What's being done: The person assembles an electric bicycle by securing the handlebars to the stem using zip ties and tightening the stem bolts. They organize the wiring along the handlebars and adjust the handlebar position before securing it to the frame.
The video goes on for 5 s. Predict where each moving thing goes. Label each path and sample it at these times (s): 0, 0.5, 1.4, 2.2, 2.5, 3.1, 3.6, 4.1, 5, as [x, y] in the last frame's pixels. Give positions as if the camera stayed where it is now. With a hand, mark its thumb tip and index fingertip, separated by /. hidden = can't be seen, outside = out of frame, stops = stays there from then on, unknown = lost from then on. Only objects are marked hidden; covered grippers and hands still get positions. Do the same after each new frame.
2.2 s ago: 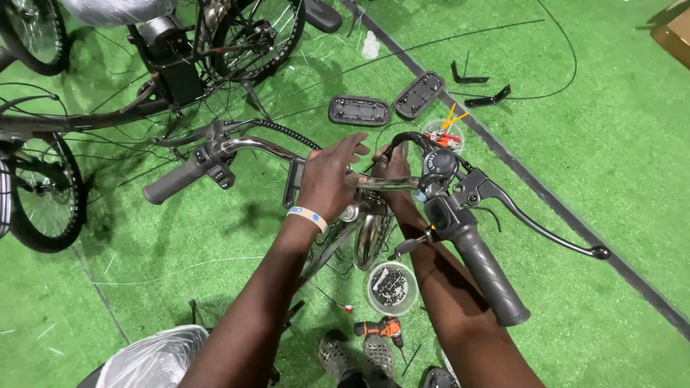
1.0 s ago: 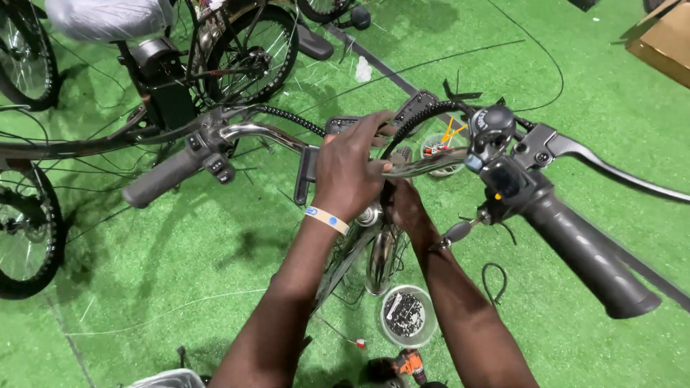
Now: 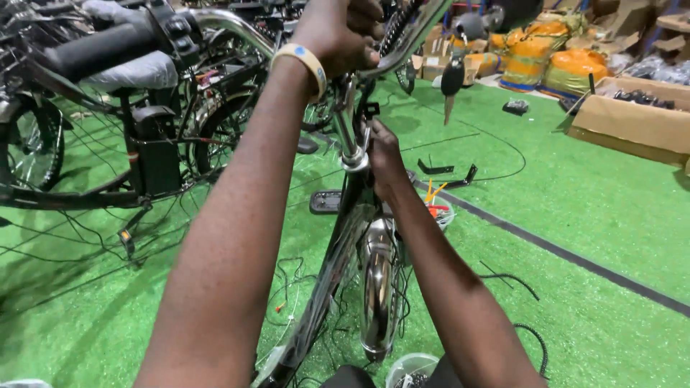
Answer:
black electric bicycle with chrome handlebars: [357, 183] [361, 196] [333, 178] [333, 184] [332, 186] [336, 185] [335, 187] [333, 189] [339, 190]
black cable bundle: [368, 113] [371, 119] [342, 112] [338, 127] [338, 128] [341, 122] [343, 125] [342, 126] [361, 149]
left hand: [376, 58]/[385, 21] [351, 59]/[373, 34] [313, 42]/[318, 24] [319, 143]/[334, 140] [333, 155]/[336, 144] [324, 155]/[328, 142] [330, 156]/[332, 145] [318, 166]/[328, 155] [322, 187]/[330, 195]
right hand: [360, 124]/[353, 117] [374, 153]/[362, 149] [347, 150]/[338, 159] [347, 164]/[333, 173] [341, 157]/[335, 161] [338, 146]/[335, 135] [339, 147]/[332, 136] [346, 153]/[337, 145] [355, 150]/[351, 164]

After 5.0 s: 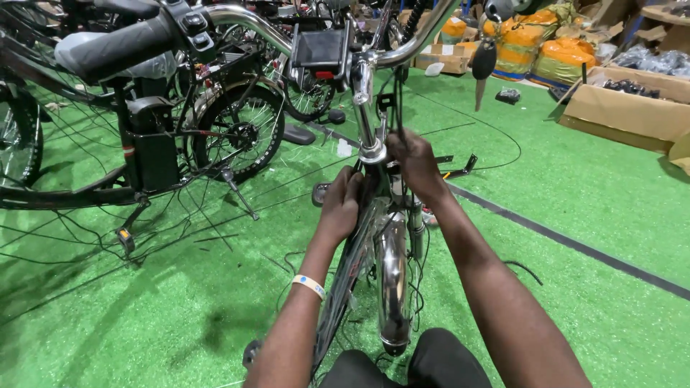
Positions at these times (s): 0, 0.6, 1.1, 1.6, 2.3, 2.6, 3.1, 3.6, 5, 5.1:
black cable bundle: [398, 135] [383, 117] [378, 114] [380, 112] [377, 119] [376, 125] [386, 120] [388, 111] [384, 139] [382, 139]
left hand: [358, 175]/[365, 183] [357, 171]/[363, 174] [356, 176]/[363, 177] [355, 155]/[353, 151] [376, 152]/[375, 132] [366, 158]/[362, 143] [362, 132]/[388, 135] [366, 156]/[369, 168] [380, 151]/[368, 132] [380, 150]/[369, 133]
right hand: [390, 135]/[384, 150] [384, 149]/[372, 142] [385, 149]/[375, 134] [386, 164]/[377, 137] [394, 166]/[397, 155] [395, 144]/[396, 134] [385, 146]/[380, 124] [383, 138]/[379, 131] [392, 135]/[377, 136] [390, 139]/[379, 130]

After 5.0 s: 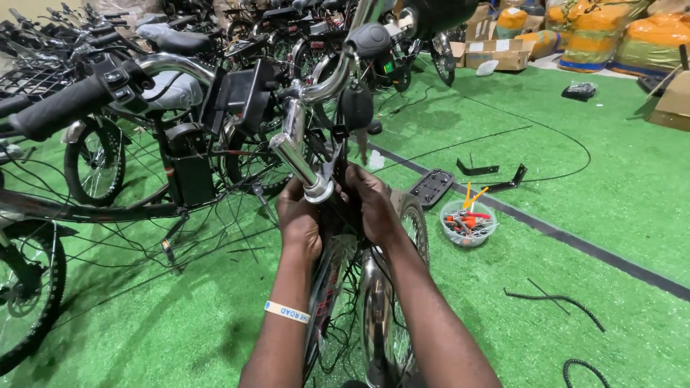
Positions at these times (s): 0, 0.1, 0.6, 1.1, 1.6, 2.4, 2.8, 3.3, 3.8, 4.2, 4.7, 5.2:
black cable bundle: [339, 172] [337, 172] [333, 168] [334, 166] [340, 157] [343, 152] [335, 155] [333, 158] [330, 133] [322, 132] [334, 158] [330, 163]
left hand: [332, 186]/[319, 166] [332, 186]/[319, 167] [333, 169]/[330, 163] [329, 165]/[333, 149] [335, 181]/[339, 162] [340, 199]/[338, 181] [325, 187]/[345, 180] [301, 176]/[323, 185] [299, 184]/[333, 188] [298, 181]/[332, 183] [304, 180]/[331, 184] [296, 178]/[327, 180]
right hand: [347, 169]/[335, 168] [347, 172]/[340, 161] [335, 181]/[337, 164] [334, 187]/[326, 177] [349, 155]/[347, 145] [340, 176]/[332, 166] [342, 194]/[334, 157] [328, 191]/[320, 163] [333, 116]/[332, 109] [313, 116]/[315, 111] [358, 180]/[366, 155] [334, 177]/[330, 157]

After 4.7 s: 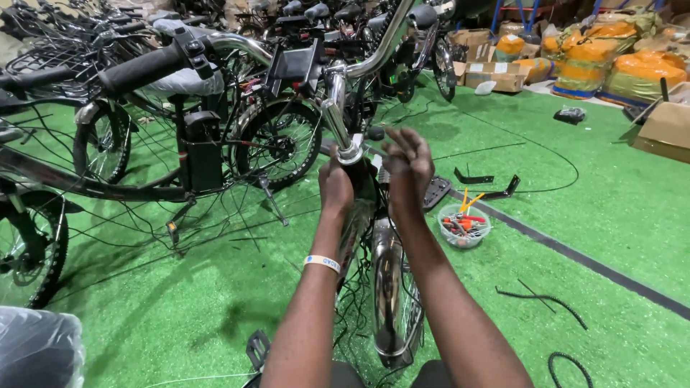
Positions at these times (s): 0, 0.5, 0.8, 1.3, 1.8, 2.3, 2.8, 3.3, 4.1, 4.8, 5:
black cable bundle: [363, 135] [364, 134] [364, 134] [366, 166] [367, 188] [369, 188] [371, 192] [374, 201] [366, 239] [375, 209] [370, 215]
left hand: [336, 151]/[357, 159] [338, 142]/[358, 151] [337, 142]/[358, 154] [340, 145]/[361, 155] [336, 149]/[359, 158] [328, 140]/[356, 141] [322, 128]/[354, 142] [324, 130]/[361, 154] [335, 144]/[357, 145] [341, 146]/[356, 133] [341, 146]/[357, 133]
right hand: [387, 150]/[396, 129] [366, 147]/[363, 131] [364, 142]/[364, 125] [369, 170]/[371, 149] [371, 192]/[373, 167] [378, 200]/[375, 180] [381, 199]/[374, 181] [364, 211]/[379, 201] [361, 283]/[350, 290] [370, 221]/[376, 214] [362, 225]/[373, 214]

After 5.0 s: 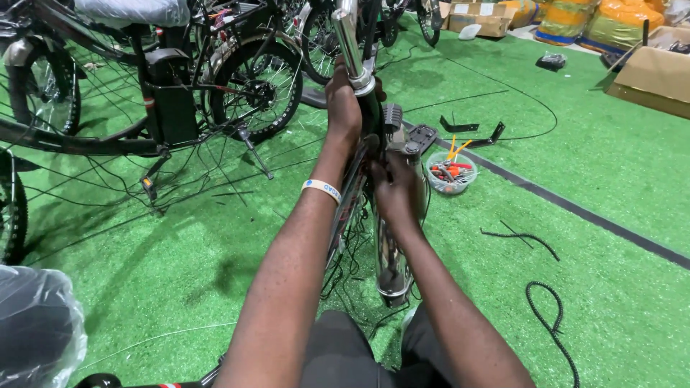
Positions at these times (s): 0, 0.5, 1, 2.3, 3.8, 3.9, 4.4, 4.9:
black electric bicycle with chrome handlebars: [369, 110] [366, 112] [366, 131] [364, 118] stops
black cable bundle: [379, 153] [355, 231] [336, 260] [398, 131] [397, 128] [395, 124] [390, 129] [341, 110]
left hand: [346, 76]/[364, 60] [347, 76]/[364, 73] [342, 135]/[345, 117] [345, 256]/[341, 248] [347, 123]/[355, 121] [338, 127]/[348, 122] [344, 148]/[345, 150] [319, 122]/[330, 113]
right hand: [372, 163]/[383, 151] [348, 250]/[349, 243] [325, 274]/[327, 274] [400, 141]/[415, 124] [399, 143]/[401, 142] [395, 139]/[400, 140] [377, 142]/[381, 144] [395, 73]/[387, 78]

